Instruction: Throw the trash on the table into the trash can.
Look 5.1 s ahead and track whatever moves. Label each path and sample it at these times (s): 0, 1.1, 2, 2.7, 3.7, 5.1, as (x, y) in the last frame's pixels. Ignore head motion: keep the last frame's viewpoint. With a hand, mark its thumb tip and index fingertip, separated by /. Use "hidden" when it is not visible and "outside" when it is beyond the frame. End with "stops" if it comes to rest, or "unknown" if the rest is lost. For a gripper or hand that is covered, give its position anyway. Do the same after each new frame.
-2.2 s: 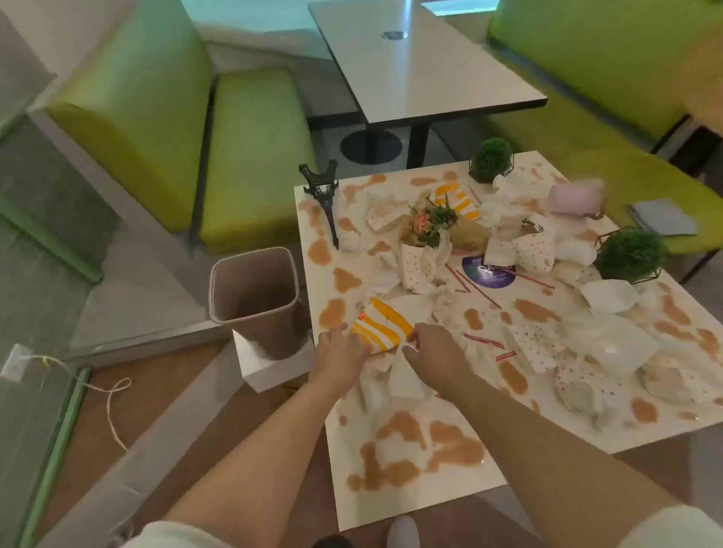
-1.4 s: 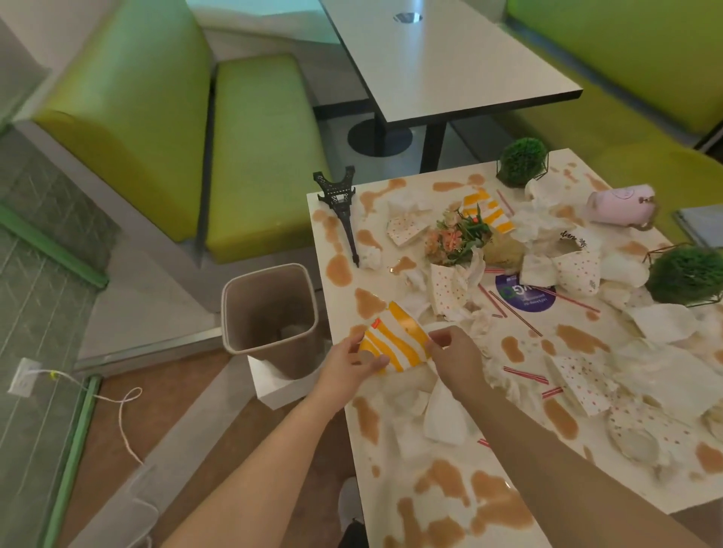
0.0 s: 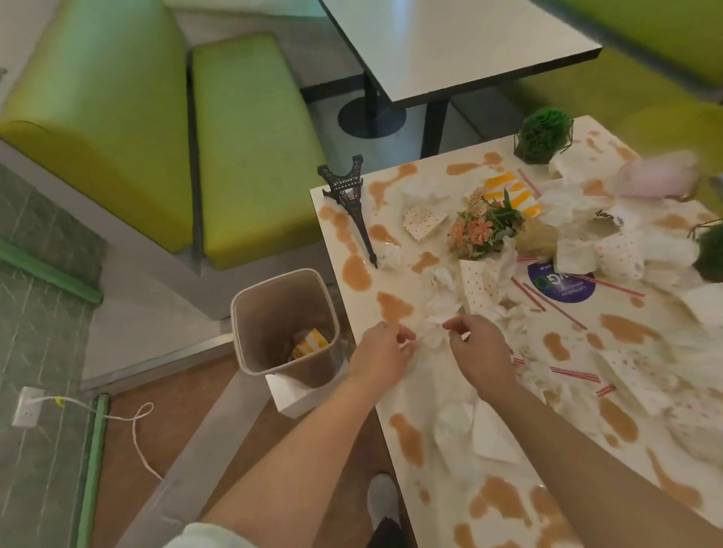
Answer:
crumpled white tissue: (433, 332) (464, 314) (283, 333) (284, 326) (301, 346) hidden
flattened white paper cup: hidden (498, 313) (324, 309) hidden hidden hidden
crumpled thin white tissue: (442, 289) (442, 289) (442, 289) (442, 289) (411, 334) hidden
left hand: (413, 338)/(412, 334) (446, 315)/(432, 323) (273, 324)/(277, 322) (288, 328)/(282, 317) (388, 334)/(382, 327) (312, 293)/(317, 288)
right hand: (456, 331)/(444, 327) (509, 312)/(518, 312) (328, 293)/(346, 283) (359, 308)/(352, 302) (422, 343)/(417, 339) (388, 266)/(383, 247)

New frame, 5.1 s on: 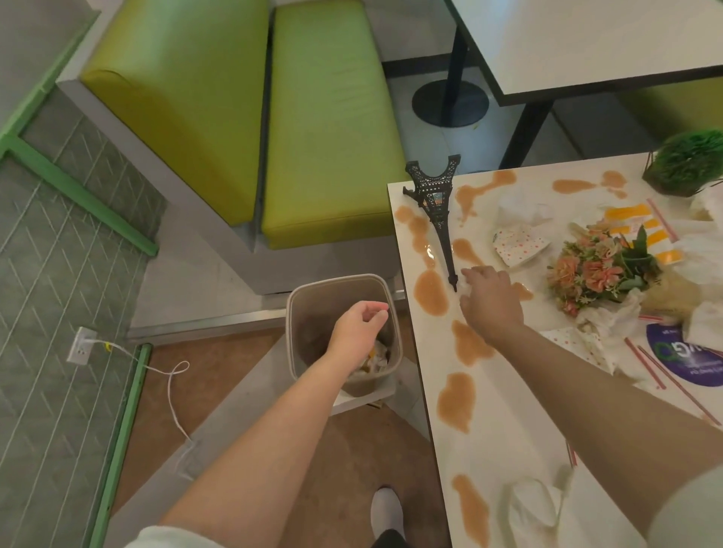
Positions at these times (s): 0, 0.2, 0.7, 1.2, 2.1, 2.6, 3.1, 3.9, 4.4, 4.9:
small white tissue wad: (464, 287) (464, 292) (420, 315) (365, 338) hidden hidden hidden hidden hidden hidden
flattened polka-dot paper cup: (568, 342) (568, 342) (568, 342) (568, 342) (568, 342) (576, 358) (568, 362) (370, 337) (347, 360) hidden
twisted white tissue scrap: (609, 395) (609, 395) (609, 395) (609, 395) (612, 394) (612, 388) (636, 374) (436, 357) (369, 326) hidden
left hand: (381, 310)/(386, 304) (390, 306)/(395, 300) (403, 300)/(396, 295) (360, 331)/(352, 321) (572, 402)/(566, 401) (592, 372)/(546, 331) (575, 368)/(551, 325) (360, 339)/(343, 330) (331, 337)/(333, 337) (377, 350)/(380, 351)
right hand: (471, 293)/(467, 269) (481, 304)/(466, 283) (424, 303)/(420, 300) (412, 336)/(404, 326) (634, 401)/(626, 375) (631, 399)/(619, 380) (655, 364)/(647, 358) (452, 348)/(454, 346) (389, 334)/(382, 327) (421, 347)/(416, 342)

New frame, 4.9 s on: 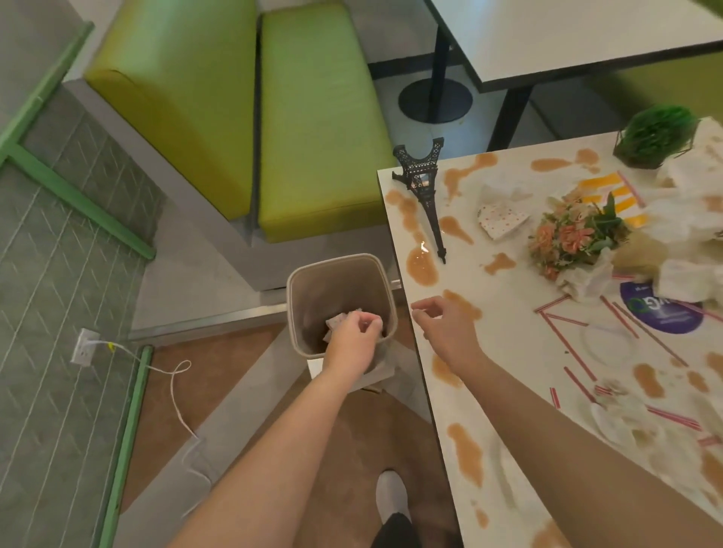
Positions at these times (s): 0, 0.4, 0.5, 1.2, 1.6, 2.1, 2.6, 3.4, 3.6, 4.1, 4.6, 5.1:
red straw: (569, 347) (569, 347) (569, 347) (590, 349) (588, 314) (567, 323) (417, 297) hidden hidden hidden hidden hidden
clear round plastic lid: (610, 341) (610, 341) (610, 341) (610, 341) (610, 341) (599, 334) (476, 308) hidden hidden hidden hidden hidden
red straw: (571, 321) (571, 321) (571, 321) (571, 321) (571, 321) (571, 321) (571, 321) (571, 321) (571, 321) (571, 321) (585, 323) (614, 312)
left hand: (376, 317)/(379, 318) (485, 341)/(485, 342) (502, 347)/(501, 346) (545, 350)/(547, 352) (573, 326)/(573, 330) (543, 319)/(547, 317) (415, 323)/(410, 310) (353, 305)/(357, 309) (387, 309)/(389, 313) (498, 318)/(497, 321) (528, 325)/(530, 326) (554, 305)/(539, 299)
right hand: (416, 310)/(411, 307) (545, 334)/(538, 341) (571, 342)/(561, 342) (595, 367)/(605, 378) (590, 345)/(593, 350) (584, 347)/(610, 311) (494, 297)/(497, 288) (389, 310)/(391, 297) (432, 302)/(436, 306) (581, 323)/(576, 326) (605, 343)/(614, 351) (620, 338)/(628, 337)

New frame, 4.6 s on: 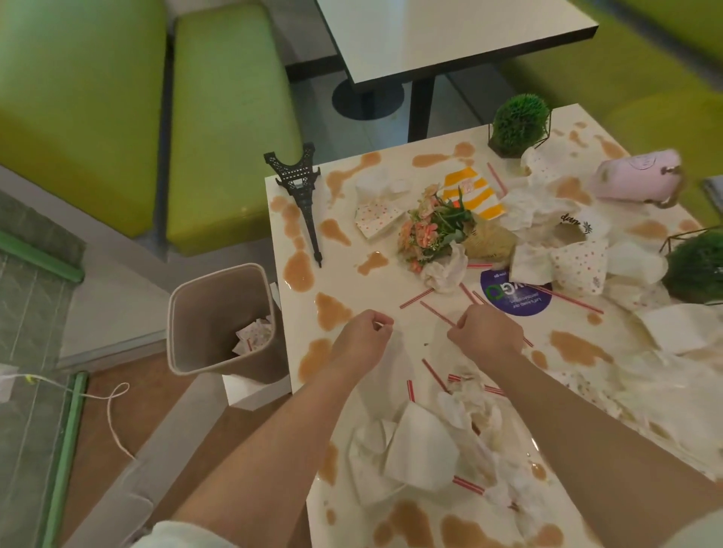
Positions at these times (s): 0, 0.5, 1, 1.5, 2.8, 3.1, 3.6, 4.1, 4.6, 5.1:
red straw: (438, 314) (457, 300) (445, 304) (365, 316) hidden hidden hidden hidden hidden hidden
red straw: (417, 298) (418, 297) (426, 309) (305, 307) hidden hidden hidden hidden hidden hidden
crumpled stained white napkin: hidden (470, 401) (470, 401) (470, 401) (470, 401) (470, 401) (470, 401) (468, 365) (445, 368) (388, 342)
white plastic spoon: (451, 414) (451, 414) (451, 414) (451, 414) (451, 414) (451, 414) (451, 414) (451, 414) (462, 418) (464, 379)
left hand: (387, 321)/(390, 321) (413, 299)/(403, 294) (387, 321)/(397, 317) (302, 337)/(309, 328) (265, 326)/(269, 329) (352, 345)/(353, 349) (429, 377)/(430, 376) (472, 363)/(468, 382) (432, 351)/(428, 366) (388, 340)/(374, 333)
right hand: (458, 331)/(467, 337) (465, 325)/(471, 324) (451, 329)/(447, 311) (363, 318)/(367, 316) (303, 326)/(303, 326) (390, 338)/(385, 344) (478, 396)/(469, 379) (485, 356)/(489, 344) (479, 416)/(477, 414) (456, 403)/(465, 401)

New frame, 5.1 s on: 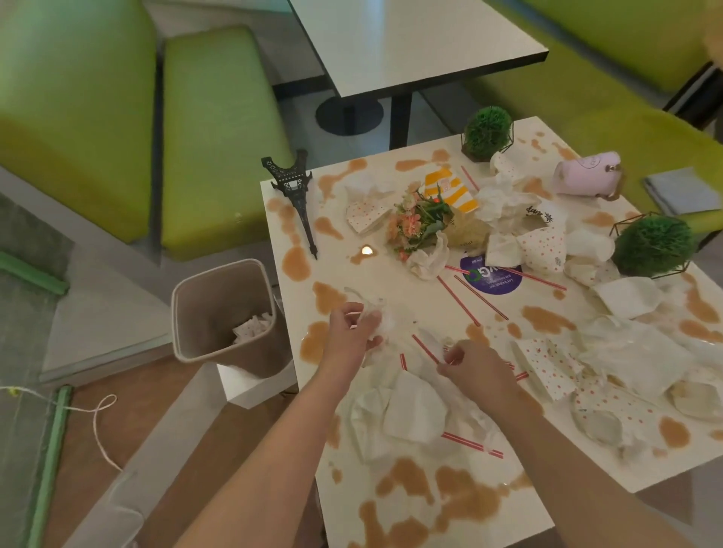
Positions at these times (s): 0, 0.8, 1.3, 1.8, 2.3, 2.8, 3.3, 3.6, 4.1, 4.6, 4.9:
crumpled stained white napkin: (377, 315) (216, 284) (227, 330) (227, 330) hidden hidden hidden hidden hidden hidden hidden
white plastic spoon: (445, 348) (267, 298) hidden hidden hidden hidden hidden hidden hidden hidden hidden
flattened white paper cup: (413, 408) (413, 408) (413, 408) (413, 408) (404, 407) (408, 402) (415, 354) (388, 317) (279, 291) (219, 309) hidden
crushed white paper cup: (371, 420) (371, 420) (371, 420) (371, 420) (371, 420) (375, 416) (388, 412) (347, 372) (219, 311) (207, 335) hidden
left hand: (377, 309)/(365, 306) (208, 286)/(206, 279) (212, 294)/(216, 295) (299, 331)/(301, 330) (385, 442)/(373, 383) (386, 447)/(374, 376) (387, 433)/(372, 384) (357, 365)/(328, 346) (219, 307)/(194, 300) (197, 293)/(200, 293) (251, 287)/(256, 292)
right hand: (439, 366)/(446, 364) (255, 307)/(260, 301) (237, 316)/(236, 307) (326, 326)/(327, 332) (407, 412)/(411, 381) (423, 413)/(427, 393) (433, 359)/(438, 354) (387, 331)/(396, 332) (284, 292)/(288, 299) (241, 299)/(250, 295) (301, 280)/(302, 284)

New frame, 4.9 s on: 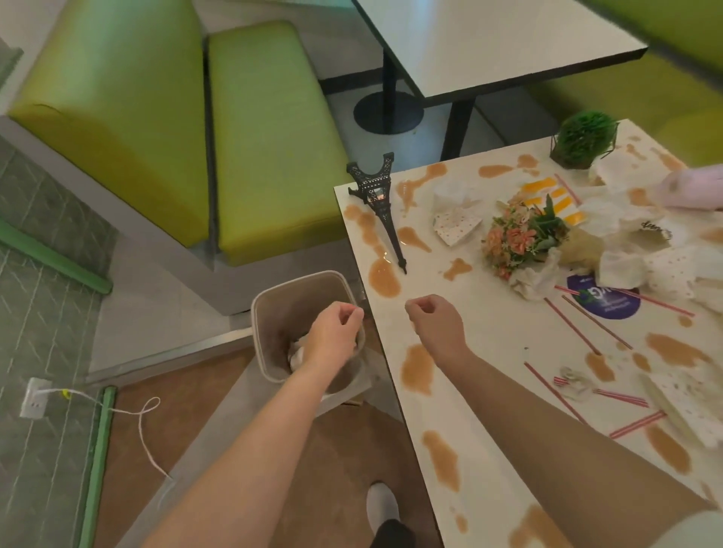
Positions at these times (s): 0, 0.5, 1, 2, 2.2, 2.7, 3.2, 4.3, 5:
red-and-white striped straw: (526, 412) (526, 412) (511, 428) (367, 338) (327, 327) (313, 335) stops
red straw: (556, 393) (556, 393) (571, 399) (456, 341) (401, 328) hidden hidden hidden hidden
crushed polka-dot paper cup: (455, 225) (455, 225) (455, 225) (455, 225) (455, 225) (455, 225) (455, 225) (457, 225) (428, 221)
thin white napkin: (455, 199) (455, 199) (455, 199) (455, 199) (455, 199) (455, 199) (455, 199) (457, 174) (457, 183)
left hand: (356, 308)/(358, 312) (490, 333)/(479, 337) (527, 403)/(496, 395) (372, 320)/(360, 309) (327, 320)/(310, 296) (303, 299)/(303, 296) (379, 263)/(378, 264) (446, 221)/(439, 207) (420, 209)/(409, 210)
right hand: (411, 302)/(409, 305) (536, 322)/(531, 322) (552, 388)/(559, 387) (447, 330)/(442, 327) (396, 315)/(392, 313) (345, 308)/(342, 302) (422, 242)/(420, 245) (484, 157)/(475, 161) (475, 154)/(476, 152)

